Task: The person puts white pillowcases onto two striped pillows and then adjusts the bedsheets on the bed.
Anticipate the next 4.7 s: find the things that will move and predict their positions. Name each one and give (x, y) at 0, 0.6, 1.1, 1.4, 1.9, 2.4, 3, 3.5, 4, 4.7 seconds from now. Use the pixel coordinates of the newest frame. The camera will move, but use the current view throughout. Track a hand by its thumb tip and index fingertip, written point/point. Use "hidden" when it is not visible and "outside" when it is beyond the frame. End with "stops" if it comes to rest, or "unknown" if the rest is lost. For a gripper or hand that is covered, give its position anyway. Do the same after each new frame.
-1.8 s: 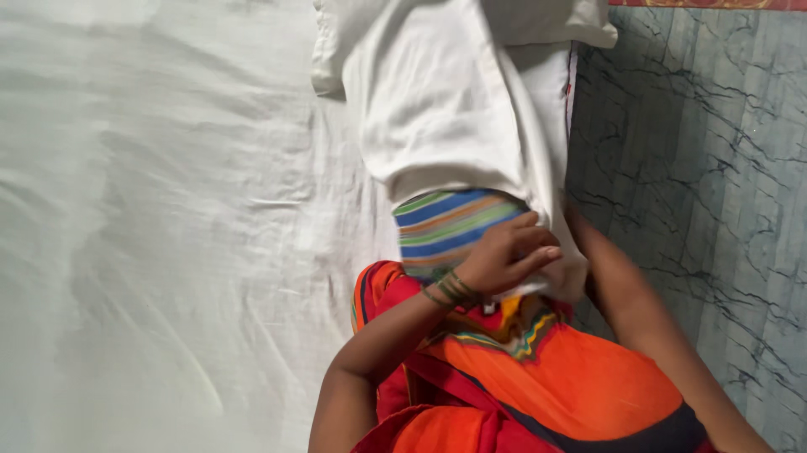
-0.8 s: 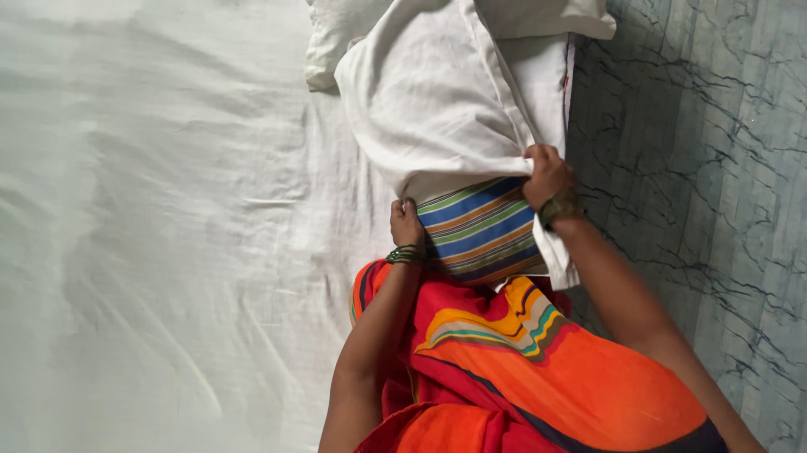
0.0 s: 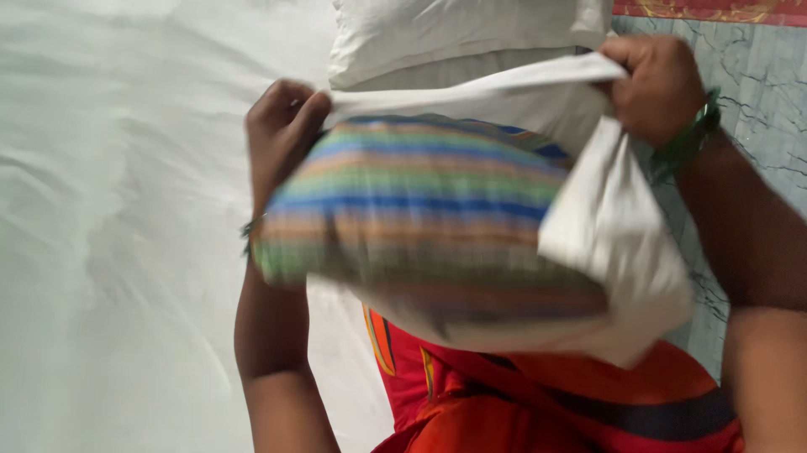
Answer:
striped pillow: (422, 214) (472, 156) (423, 138) (431, 143) (437, 152) (424, 142) (399, 170) (445, 171) (486, 161) (477, 154)
white pillowcase: (605, 245) (549, 243) (522, 229) (524, 221) (525, 232) (513, 232) (495, 244) (483, 241) (481, 238) (477, 252)
left hand: (324, 95)/(322, 106) (362, 99)/(355, 99) (416, 214)/(409, 196) (439, 247)/(428, 230) (449, 243)/(438, 234) (419, 215)/(426, 188) (370, 201)/(373, 178) (398, 181)/(409, 187) (394, 196)/(411, 176) (428, 202)/(434, 187)
right hand: (591, 71)/(585, 76) (556, 116)/(550, 41) (450, 148)/(443, 50) (454, 132)/(442, 51) (463, 151)/(442, 77) (474, 161)/(427, 92) (472, 181)/(430, 177) (484, 192)/(448, 161) (546, 214)/(550, 192) (498, 250)/(467, 187)

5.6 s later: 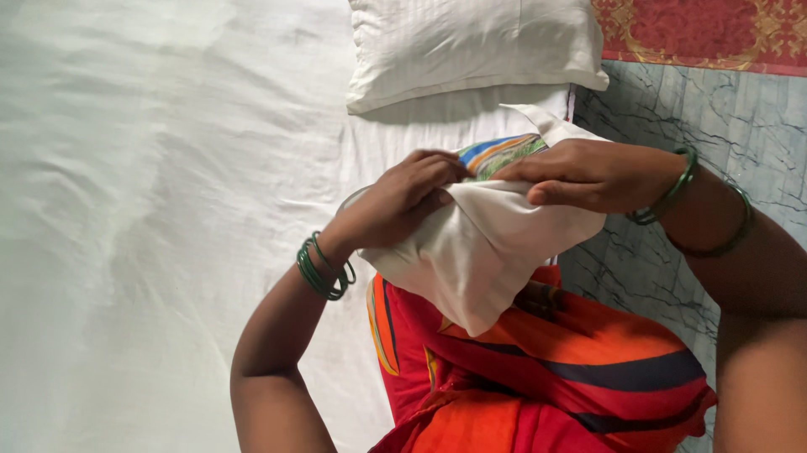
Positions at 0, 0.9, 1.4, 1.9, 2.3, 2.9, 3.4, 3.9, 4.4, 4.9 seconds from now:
white pillowcase: (479, 239) (486, 278) (511, 250) (423, 148) (441, 120) (454, 116) (426, 142) (425, 171) stops
left hand: (451, 199)/(459, 184) (496, 224)/(516, 206) (458, 204)/(473, 183) (327, 134)/(330, 121) (374, 190)/(375, 197) (455, 201)/(460, 208) (544, 260)/(547, 261) (427, 205)/(413, 185) (439, 211)/(436, 213) (423, 157)/(401, 131)
right hand: (532, 198)/(494, 186) (541, 212)/(504, 195) (583, 148)/(551, 129) (539, 151)/(511, 147) (504, 194)/(507, 204) (508, 173)/(481, 188) (553, 129)/(552, 116) (536, 165)/(539, 167) (572, 153)/(575, 150) (453, 166)/(465, 129)

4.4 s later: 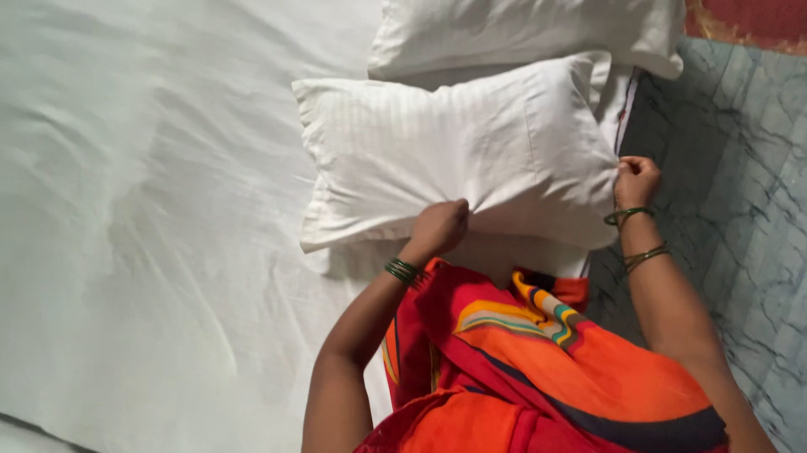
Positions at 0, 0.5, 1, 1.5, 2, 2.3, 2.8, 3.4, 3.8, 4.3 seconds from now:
left hand: (463, 213)/(460, 214) (451, 148)/(429, 116) (416, 176)/(379, 143) (420, 187)/(378, 141) (422, 185)/(381, 139) (417, 183)/(373, 148) (467, 151)/(419, 148) (475, 133)/(439, 129) (479, 133)/(442, 131) (484, 130)/(447, 126)
right hand: (619, 155)/(623, 151) (484, 162)/(502, 120) (541, 158)/(581, 132) (520, 174)/(529, 133) (515, 173)/(526, 133) (505, 175)/(515, 139) (503, 152)/(514, 116) (534, 68)/(549, 6) (542, 71)/outside (547, 73)/outside

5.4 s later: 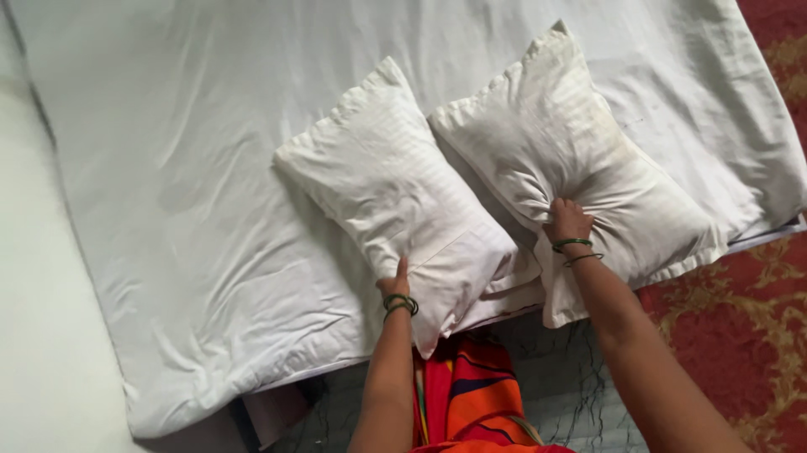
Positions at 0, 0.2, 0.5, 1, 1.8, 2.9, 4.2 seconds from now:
white pillowcase: (397, 201) (402, 204) (387, 251) (332, 388) (181, 375) (140, 314) (153, 327)
white covered pillow: (574, 176) (579, 175) (532, 245) (447, 308) (332, 246) (260, 224) (90, 123)
left hand: (408, 257)/(387, 281) (414, 251)/(389, 249) (381, 298)/(366, 276) outside/(310, 446) outside/(167, 448) (170, 391)/(156, 370) (163, 365)/(121, 333)
right hand: (543, 226)/(554, 211) (554, 224)/(564, 216) (556, 265)/(553, 251) (458, 364)/(451, 346) (316, 330)/(307, 315) (186, 251)/(193, 250) (159, 361)/(135, 326)

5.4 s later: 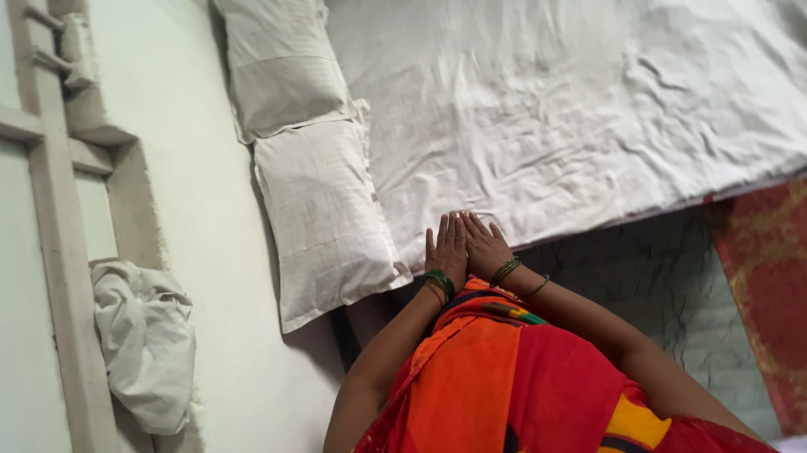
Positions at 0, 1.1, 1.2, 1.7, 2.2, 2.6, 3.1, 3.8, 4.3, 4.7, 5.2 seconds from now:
white bedsheet: (555, 94) (555, 94) (555, 94) (555, 94) (555, 94) (555, 94) (555, 94) (555, 94) (555, 94) (645, 16) (641, 22)
left hand: (464, 255)/(458, 217) (612, 276)/(621, 227) (616, 272)/(626, 225) (653, 230)/(668, 184) (695, 218)/(699, 174) (741, 205)/(739, 168) (768, 189)/(765, 154) outside/(794, 144) outside outside outside
right hand: (460, 258)/(458, 218) (609, 268)/(616, 228) (613, 263)/(621, 226) (653, 229)/(660, 190) (674, 215)/(674, 197) (735, 200)/(725, 194) (754, 189)/(745, 185) outside outside outside outside

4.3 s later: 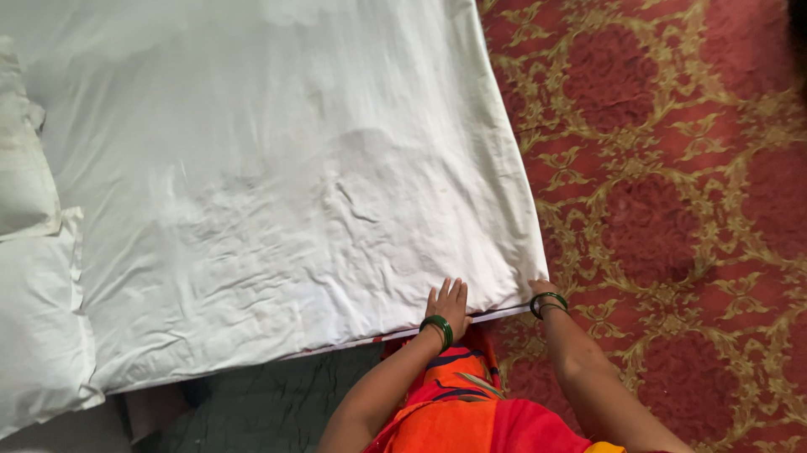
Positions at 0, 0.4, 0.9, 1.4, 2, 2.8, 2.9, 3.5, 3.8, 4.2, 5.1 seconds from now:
white bedsheet: (277, 164) (286, 167) (279, 175) (295, 197) (293, 230) (348, 260) (349, 263) (374, 258) (379, 264) (383, 260) (390, 267)
left hand: (468, 320)/(462, 283) (465, 327)/(458, 294) (463, 339)/(455, 310) (441, 370)/(430, 342) (459, 378)/(445, 355) (417, 308)/(423, 287) (414, 315)/(419, 294) (426, 325)/(437, 322) (456, 387)/(453, 395) (444, 339)/(442, 343) (408, 320)/(412, 324)
right hand: (521, 269)/(530, 275) (527, 263)/(528, 262) (509, 260)/(504, 265) (507, 273)/(508, 272) (542, 285)/(540, 283) (557, 269)/(550, 272) (566, 267)/(557, 269) (592, 264)/(604, 261) (595, 269)/(605, 270) (487, 299)/(487, 286) (520, 314)/(528, 312)

